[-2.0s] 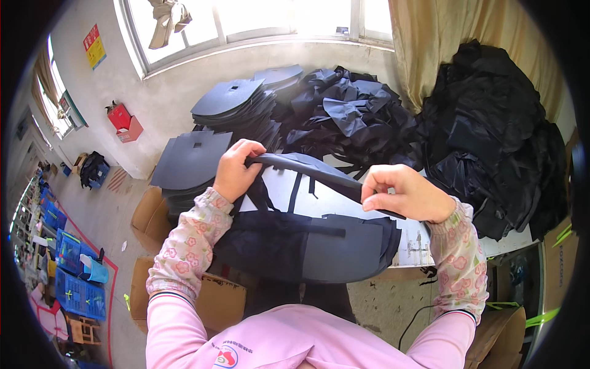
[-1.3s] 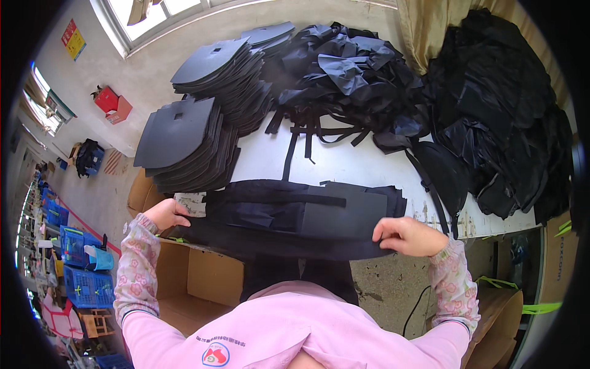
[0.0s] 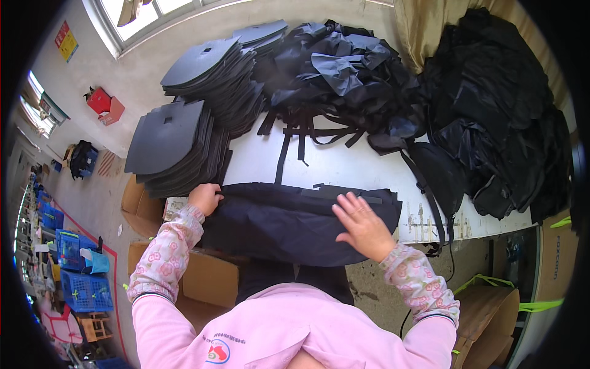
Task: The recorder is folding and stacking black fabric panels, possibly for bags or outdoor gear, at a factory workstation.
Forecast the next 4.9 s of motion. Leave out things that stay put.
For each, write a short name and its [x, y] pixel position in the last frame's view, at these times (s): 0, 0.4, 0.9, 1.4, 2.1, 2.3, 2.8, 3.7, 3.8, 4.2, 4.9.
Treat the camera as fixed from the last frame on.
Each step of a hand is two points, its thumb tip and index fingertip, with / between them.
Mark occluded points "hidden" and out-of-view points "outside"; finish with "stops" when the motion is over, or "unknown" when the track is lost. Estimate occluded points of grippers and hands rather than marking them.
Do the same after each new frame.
black fabric panel with strap: [290, 228] [284, 227] [276, 240] [270, 228] [265, 244] [262, 247] [264, 225] [273, 235] stops
gray slotted foam pad: [163, 137] [163, 137] [163, 137] [161, 134] [298, 210] [295, 226] [328, 222] [337, 233] stops
left hand: [223, 197]/[219, 194] [208, 201]/[205, 197] [249, 220]/[240, 210] [171, 156]/[169, 138] [256, 246]/[268, 220] [280, 212]/[277, 200] [176, 173]/[172, 175] [328, 214]/[343, 196] [327, 213]/[343, 195] [329, 245]/[349, 214] [293, 128]/[302, 125]
right hand: [344, 237]/[342, 207] [333, 243]/[331, 209] [268, 219]/[257, 192] [281, 200]/[281, 197] [292, 187]/[290, 184] [296, 198]/[284, 195] [344, 203]/[336, 185] [352, 214]/[348, 187] [353, 211]/[347, 186] [365, 185]/[369, 170] [335, 171]/[331, 157]

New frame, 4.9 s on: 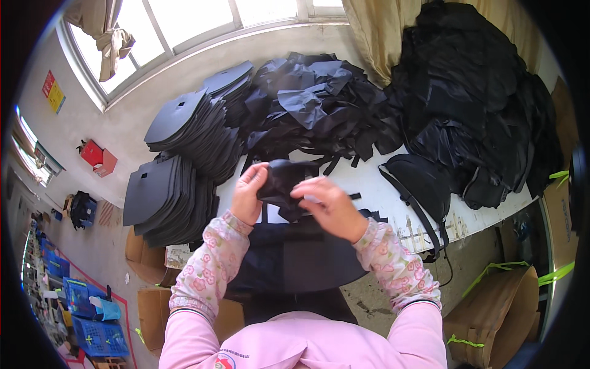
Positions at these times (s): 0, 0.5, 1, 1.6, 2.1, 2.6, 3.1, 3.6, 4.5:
black fabric panel with strap: [288, 184] [260, 167] [263, 171] [276, 225] [266, 275] [286, 308] [282, 259] [279, 257] [275, 254]
left hand: [263, 171]/[271, 166] [208, 148]/[237, 142] [279, 202]/[257, 158] [278, 221]/[278, 209] [188, 264]/[190, 259] [204, 309]/[202, 305] [214, 253]/[212, 252] [207, 250]/[207, 246] [205, 225]/[206, 213]
right hand: [306, 205]/[299, 194] [294, 198]/[303, 168] [289, 188]/[287, 173] [283, 252]/[281, 237] [352, 310]/[335, 293] [364, 318]/[352, 315] [353, 233]/[348, 225] [326, 285]/[307, 248] unknown

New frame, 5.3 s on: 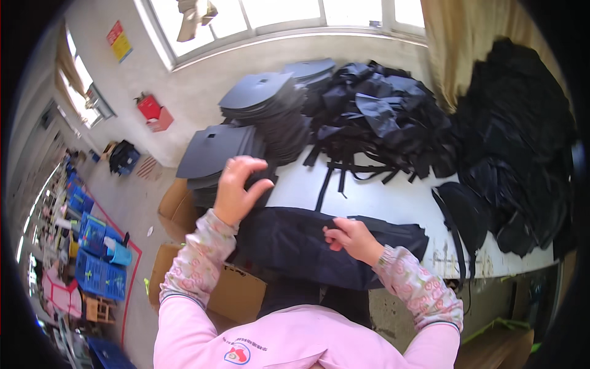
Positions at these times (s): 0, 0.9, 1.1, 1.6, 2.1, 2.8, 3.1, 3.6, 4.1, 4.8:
black fabric panel with strap: [309, 249] [315, 255] [319, 257] [290, 226] [270, 228] [267, 228] [301, 249] [308, 244] stops
gray slotted foam pad: [210, 151] [303, 195] [315, 213] [339, 234] [335, 254] [337, 250] [366, 257] [361, 256] [363, 256] [366, 254]
left hand: [271, 189]/[263, 163] [258, 217]/[262, 199] [277, 231]/[287, 215] [301, 259]/[321, 254] [327, 234]/[330, 227] [315, 216]/[315, 211] [204, 180]/[203, 183] [350, 237]/[360, 223] [355, 242]/[368, 231] [344, 287]/[364, 257]
right hand: [328, 233]/[327, 236] [346, 223]/[347, 223] [343, 220]/[345, 221] [345, 229]/[345, 223] [339, 238]/[334, 231] [364, 244]/[361, 227] [383, 240]/[374, 225] [373, 247]/[371, 221] [376, 244]/[373, 221] [387, 171]/[394, 150]

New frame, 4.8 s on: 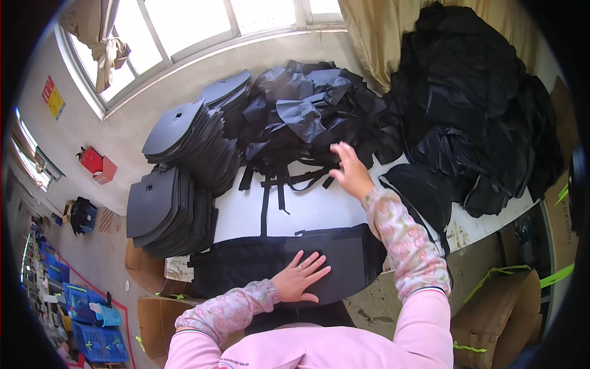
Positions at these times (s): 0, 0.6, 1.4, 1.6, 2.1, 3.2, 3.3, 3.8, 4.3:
black fabric panel with strap: [306, 115] [290, 204] [249, 196] [243, 206] [264, 185] [266, 239] [265, 264] [271, 295] [281, 276]
left hand: [317, 301]/[329, 268] [269, 199]/[269, 190] [203, 208]/[198, 199] [196, 200]/[193, 190] [284, 188]/[256, 170] [205, 218]/[210, 209] [204, 247]/[206, 237] [200, 282]/[197, 272] [214, 261]/[214, 254]
right hand: [331, 175]/[334, 152] [280, 244]/[282, 238] [277, 162]/[244, 123] [273, 180]/[230, 149] [259, 173]/[249, 159] [329, 314]/[338, 293] [345, 322]/[352, 304] [355, 273]/[359, 266] [360, 245]/[369, 243]

